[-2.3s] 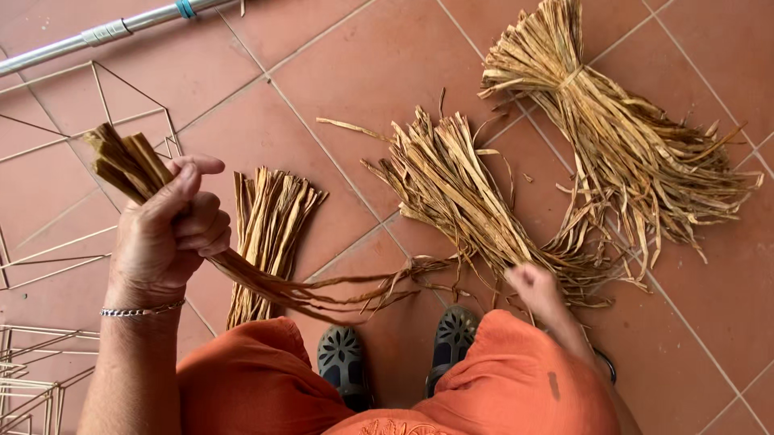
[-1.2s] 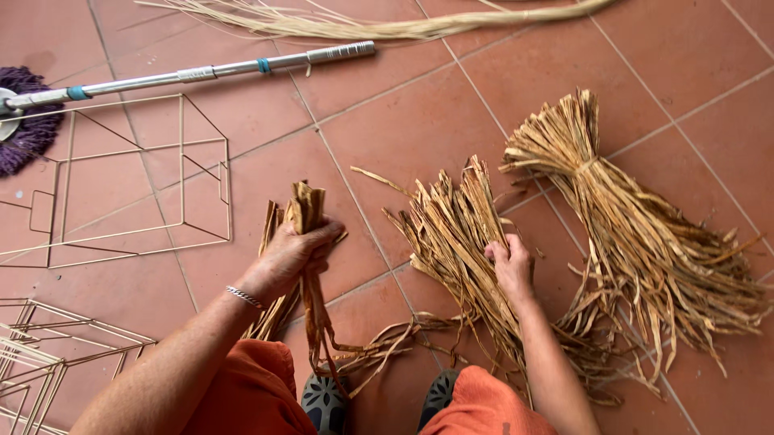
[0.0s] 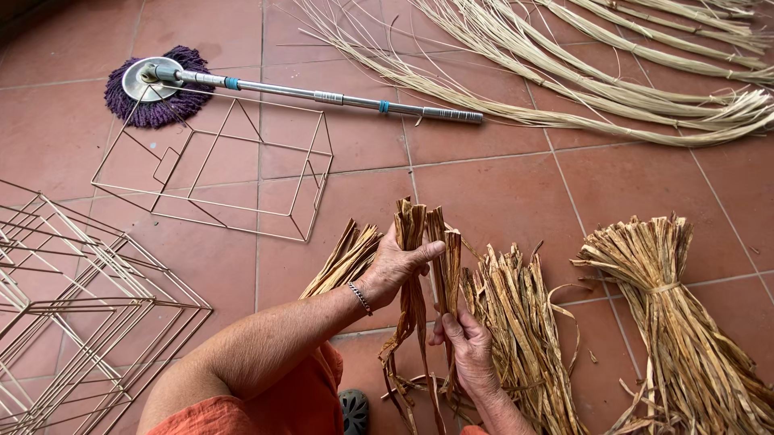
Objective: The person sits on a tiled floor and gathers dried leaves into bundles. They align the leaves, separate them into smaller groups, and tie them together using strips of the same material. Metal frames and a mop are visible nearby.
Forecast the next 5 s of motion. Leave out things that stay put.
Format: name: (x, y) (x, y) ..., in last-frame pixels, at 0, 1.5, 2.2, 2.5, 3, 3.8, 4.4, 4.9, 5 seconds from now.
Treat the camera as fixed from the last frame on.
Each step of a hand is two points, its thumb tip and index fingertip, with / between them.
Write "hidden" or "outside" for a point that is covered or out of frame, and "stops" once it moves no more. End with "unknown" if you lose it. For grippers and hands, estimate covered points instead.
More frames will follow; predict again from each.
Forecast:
bunch of dried leaves: (411, 284) (342, 218) (377, 253) (407, 282) (450, 306) (365, 203) (359, 229) (385, 269) (389, 272)
left hand: (439, 245)/(424, 235) (369, 152)/(371, 173) (408, 224)/(398, 232) (439, 251)/(438, 260) (488, 296)/(480, 291) (378, 150)/(366, 163) (386, 191)/(378, 184) (421, 236)/(410, 238) (427, 242)/(415, 243)
right hand: (447, 318)/(437, 315) (454, 364)/(453, 358) (499, 315)/(509, 312) (519, 314)/(521, 308) (465, 319)/(464, 300) (554, 395)/(554, 389) (489, 327)/(506, 318) (510, 333)/(510, 331) (509, 331)/(506, 334)

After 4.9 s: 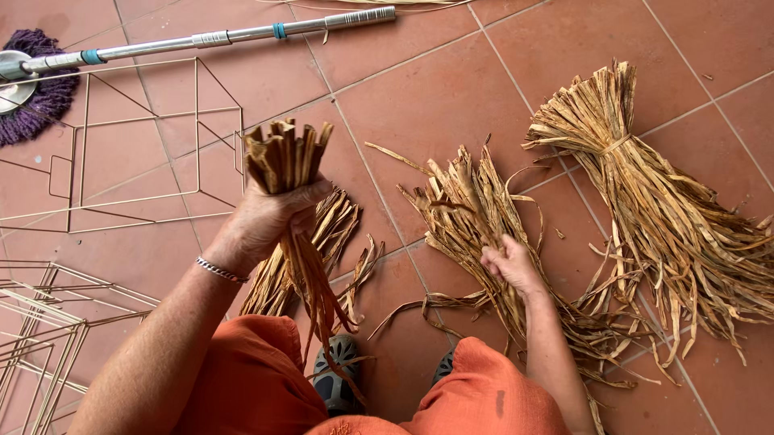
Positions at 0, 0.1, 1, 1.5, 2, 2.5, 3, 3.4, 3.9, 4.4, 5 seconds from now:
bunch of dried leaves: (298, 236) (305, 236) (357, 220) (362, 217) (373, 217) (370, 218) (387, 231) (391, 242) (356, 184) (364, 168) (203, 161)
left hand: (329, 187)/(318, 192) (339, 191)/(327, 196) (356, 170)/(361, 168) (365, 170)/(370, 168) (373, 173)/(378, 168) (373, 175)/(378, 169) (402, 203)/(406, 189) (415, 230)/(419, 197) (341, 135)/(349, 131) (384, 157)/(361, 141) (152, 84)/(112, 36)
right hand: (483, 248)/(484, 245) (481, 246)/(479, 249) (431, 213)/(425, 223) (414, 213)/(406, 212) (405, 215)/(401, 206) (413, 211)/(407, 214) (427, 183)/(429, 176) (428, 168)/(438, 154) (355, 247)/(365, 225) (384, 189)/(392, 184) (411, 268)/(411, 262)

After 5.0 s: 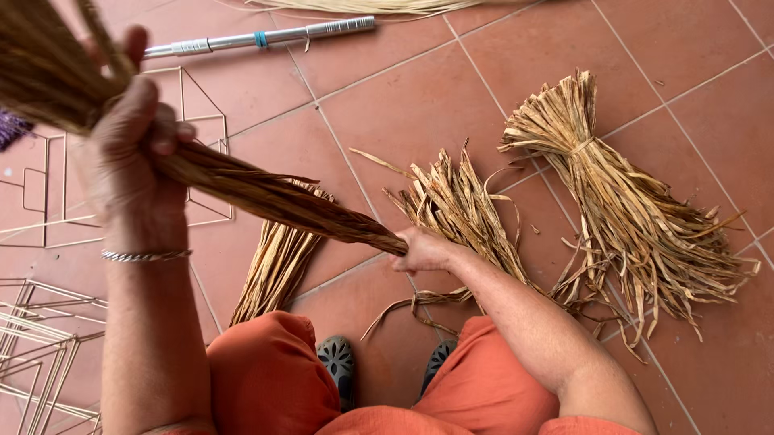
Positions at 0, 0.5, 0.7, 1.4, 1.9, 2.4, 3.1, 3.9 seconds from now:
bunch of dried leaves: (187, 163) (28, 258) outside (203, 247) (196, 242) (214, 264) (222, 256) (235, 262)
left hand: (140, 82)/(93, 32) outside outside (280, 252)/(265, 233) (264, 297)/(255, 286) (228, 355)/(219, 349) (292, 293)/(261, 257) (306, 262)/(288, 237)
right hand: (398, 266)/(397, 261) (429, 265)/(419, 236) (415, 259)/(407, 239) (284, 250)/(277, 249) (291, 198)/(292, 205) (327, 203)/(330, 208) (306, 218)/(318, 223) (309, 256)/(313, 259)

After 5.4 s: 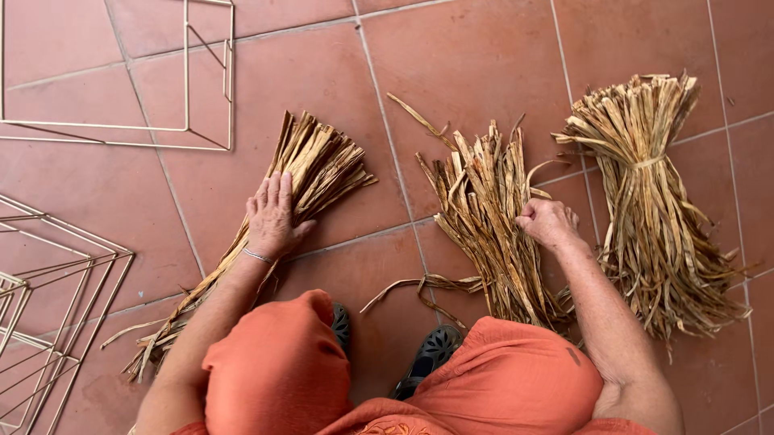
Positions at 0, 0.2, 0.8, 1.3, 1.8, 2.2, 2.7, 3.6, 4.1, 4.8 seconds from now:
bunch of dried leaves: hidden hidden (524, 236) (477, 245) (466, 264) (462, 249) (463, 229) (364, 240) (401, 269) (412, 267)
left hand: (311, 226)/(285, 172) (300, 219)/(269, 161) (418, 267)/(423, 237) (480, 228)/(468, 204) (479, 251)/(483, 244) (464, 221)/(468, 208) (462, 205)/(464, 196) (319, 144)/(324, 153) (418, 202)/(423, 218) (429, 206)/(431, 209)
right hand: (516, 221)/(524, 222) (518, 230)/(527, 233) (511, 241)/(517, 238) (474, 277)/(483, 260) (518, 224)/(493, 225) (485, 234)/(476, 225) (454, 255)/(465, 217) (538, 326)/(529, 309) (524, 190)/(519, 191) (471, 207)/(478, 208)

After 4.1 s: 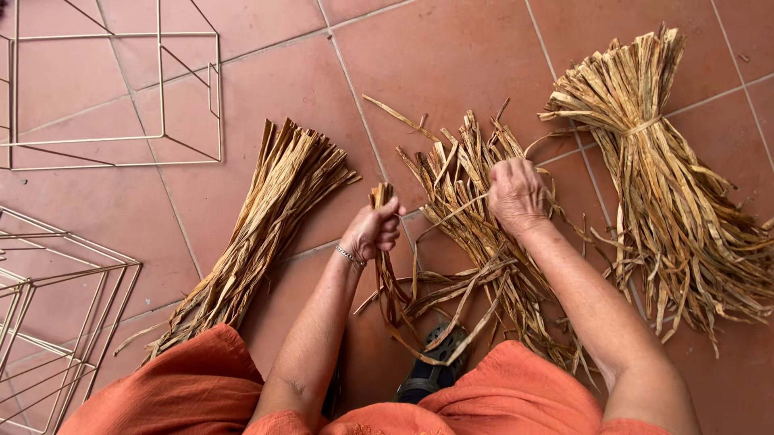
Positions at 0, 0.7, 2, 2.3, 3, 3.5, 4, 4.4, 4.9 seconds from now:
bunch of dried leaves: (387, 263) (398, 261) (418, 253) (420, 254) (417, 248) (365, 228) (366, 238) (378, 242) (386, 243)
left hand: (394, 198)/(401, 212) (405, 201)/(409, 203) (420, 198)/(426, 199) (432, 208)/(432, 201) (424, 191)/(421, 200) (291, 150)/(314, 166) (367, 176)/(375, 174) (371, 178)/(381, 189) (384, 184)/(389, 190)
right hand: (498, 175)/(494, 177) (456, 202)/(463, 203) (437, 211)/(434, 206) (442, 204)/(441, 201) (431, 219)/(423, 203) (512, 318)/(514, 319) (476, 222)/(476, 229) (418, 203)/(438, 185) (428, 195)/(436, 196)

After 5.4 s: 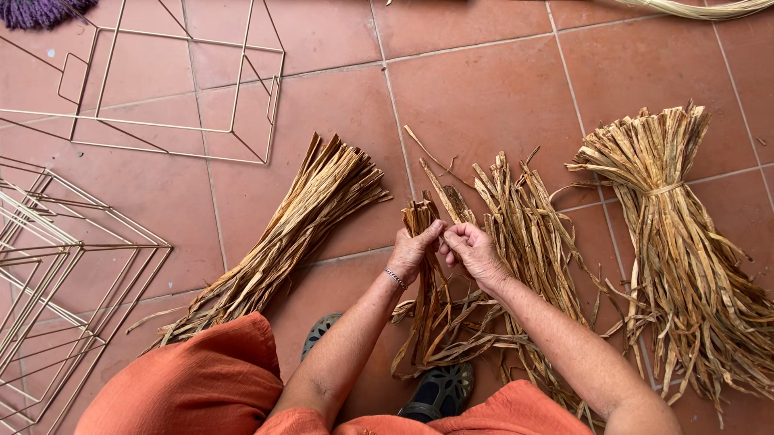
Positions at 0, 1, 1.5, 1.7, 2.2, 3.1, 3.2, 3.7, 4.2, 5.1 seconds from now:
bunch of dried leaves: (429, 275) (390, 257) (398, 269) (410, 279) (432, 290) (367, 254) (381, 259) (397, 274) (425, 278) (382, 239)
left hand: (437, 223)/(442, 227) (397, 200)/(395, 210) (416, 221)/(405, 225) (434, 230)/(428, 231) (451, 242)/(449, 243) (358, 190)/(362, 201) (389, 193)/(386, 206) (426, 224)/(419, 225) (449, 235)/(443, 232) (387, 179)/(387, 187)
right hand: (447, 234)/(445, 237) (543, 313)/(540, 318) (464, 255)/(471, 252) (465, 250)/(469, 244) (457, 270)/(463, 261) (505, 323)/(486, 310) (493, 285)/(483, 279) (480, 250)/(482, 247) (461, 257)/(459, 241) (460, 341)/(466, 342)

